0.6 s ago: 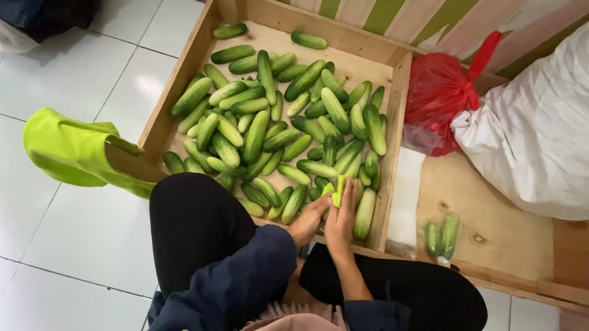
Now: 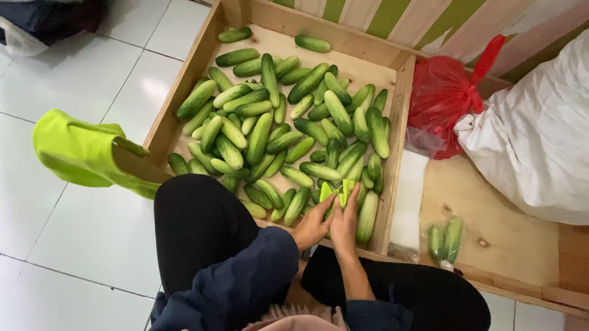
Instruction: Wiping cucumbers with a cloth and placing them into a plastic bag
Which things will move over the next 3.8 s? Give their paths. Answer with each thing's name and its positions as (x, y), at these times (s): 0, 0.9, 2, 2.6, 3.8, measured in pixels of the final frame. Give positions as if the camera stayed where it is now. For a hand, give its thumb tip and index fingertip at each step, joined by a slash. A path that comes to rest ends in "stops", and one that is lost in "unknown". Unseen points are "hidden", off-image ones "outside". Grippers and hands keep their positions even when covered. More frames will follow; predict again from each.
small lime-green cloth: (338, 191) (336, 192) (341, 193) (349, 195) (340, 210)
green cucumber: hidden hidden (340, 218) (346, 210) (322, 196)
left hand: (336, 215)/(338, 194) (341, 208)/(344, 198) (339, 206)/(340, 200) (348, 217)/(348, 196) (319, 183)/(328, 184)
right hand: (341, 198)/(360, 183) (343, 189)/(346, 187) (356, 185)/(359, 174) (369, 181)/(360, 188) (355, 189)/(354, 185)

